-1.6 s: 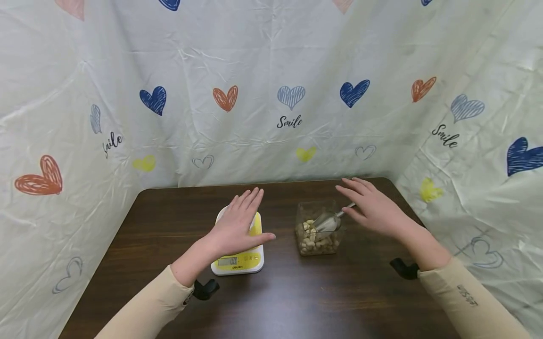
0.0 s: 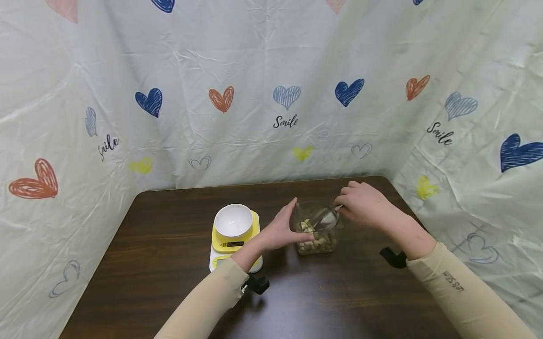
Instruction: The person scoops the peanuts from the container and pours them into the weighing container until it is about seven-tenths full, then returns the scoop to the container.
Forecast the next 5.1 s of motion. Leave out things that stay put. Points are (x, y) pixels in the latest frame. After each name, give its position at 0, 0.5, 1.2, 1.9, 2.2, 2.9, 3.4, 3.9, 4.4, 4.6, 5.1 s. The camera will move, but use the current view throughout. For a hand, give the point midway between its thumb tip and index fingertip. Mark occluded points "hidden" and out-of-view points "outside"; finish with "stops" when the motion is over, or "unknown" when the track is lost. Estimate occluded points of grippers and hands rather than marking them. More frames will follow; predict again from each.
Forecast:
right hand: (346, 210) (345, 200) (337, 209) (336, 216) (337, 214) (342, 210) (340, 207) (342, 205) (343, 201) (345, 199) (348, 199)

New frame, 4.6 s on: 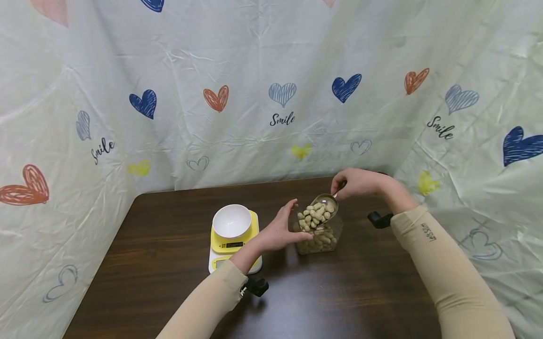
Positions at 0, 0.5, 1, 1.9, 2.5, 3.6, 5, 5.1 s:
metal scoop: (321, 210) (323, 209) (321, 211) (317, 209) (320, 213) (314, 200) (255, 208) (254, 208)
scoopful of peanuts: (316, 216) (317, 216) (315, 218) (312, 215) (315, 218) (307, 204) (250, 213) (248, 213)
left hand: (312, 216) (312, 217) (312, 217) (312, 217) (311, 216) (238, 212) (232, 224) (232, 223)
right hand: (343, 198) (347, 198) (345, 199) (340, 198) (344, 202) (343, 198) (281, 204) (280, 203)

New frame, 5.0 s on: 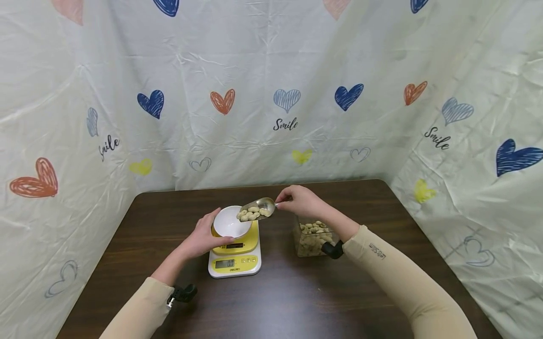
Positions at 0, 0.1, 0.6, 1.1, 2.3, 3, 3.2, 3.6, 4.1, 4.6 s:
metal scoop: (258, 209) (257, 209) (259, 207) (262, 205) (322, 196) (325, 211) (323, 214) (323, 215) (322, 219) (319, 225)
scoopful of peanuts: (252, 214) (251, 214) (239, 225) (236, 228) stops
left hand: (234, 224) (234, 224) (234, 224) (233, 223) (288, 221) (307, 223) (309, 222) stops
right hand: (283, 205) (282, 205) (281, 201) (285, 200) (349, 193) (348, 205) (345, 206) (340, 207) (338, 209) (334, 218)

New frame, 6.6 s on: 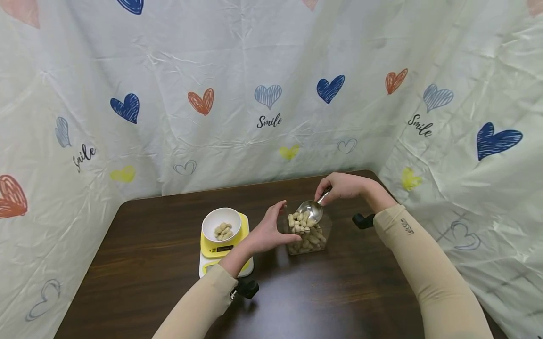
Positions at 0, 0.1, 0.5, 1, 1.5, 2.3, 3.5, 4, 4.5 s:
metal scoop: (308, 214) (308, 213) (310, 210) (310, 208) (314, 205) (317, 205) (296, 199) (282, 199) (263, 205)
scoopful of peanuts: (300, 221) (300, 221) (300, 219) (301, 216) (304, 213) (310, 210) (289, 202) (278, 202) (258, 208)
left hand: (300, 218) (300, 219) (300, 219) (300, 218) (300, 219) (300, 219) (263, 215) (228, 218) (218, 224)
right hand: (326, 203) (327, 202) (329, 200) (330, 196) (334, 194) (339, 194) (323, 193) (309, 194) (290, 199)

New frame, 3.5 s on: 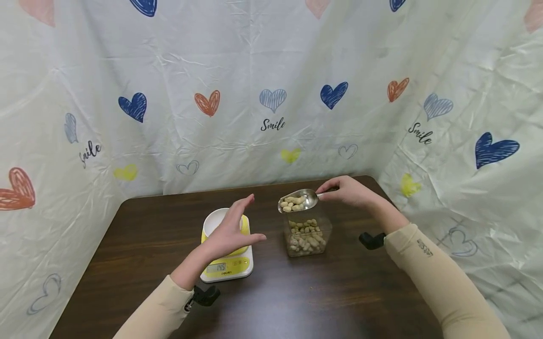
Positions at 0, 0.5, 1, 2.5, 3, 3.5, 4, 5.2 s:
metal scoop: (299, 201) (285, 201) (266, 206) (247, 208) (262, 202) (292, 197) (313, 204) (312, 215)
scoopful of peanuts: (293, 203) (282, 203) (262, 208) (225, 229) stops
left hand: (266, 216) (231, 218) (220, 224) (223, 227) (224, 219) (247, 218) (276, 220) (300, 219)
right hand: (325, 196) (312, 197) (293, 201) (270, 200) (287, 196) (319, 190) (339, 195) (329, 206)

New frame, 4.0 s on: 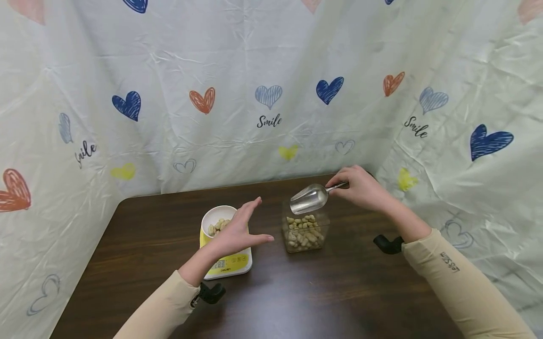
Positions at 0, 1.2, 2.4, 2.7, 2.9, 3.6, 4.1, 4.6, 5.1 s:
metal scoop: (310, 200) (309, 211) (307, 220) (305, 216) (305, 215) stops
left hand: (273, 217) (297, 215) unknown
right hand: (336, 191) (326, 201) (321, 210) (323, 205) stops

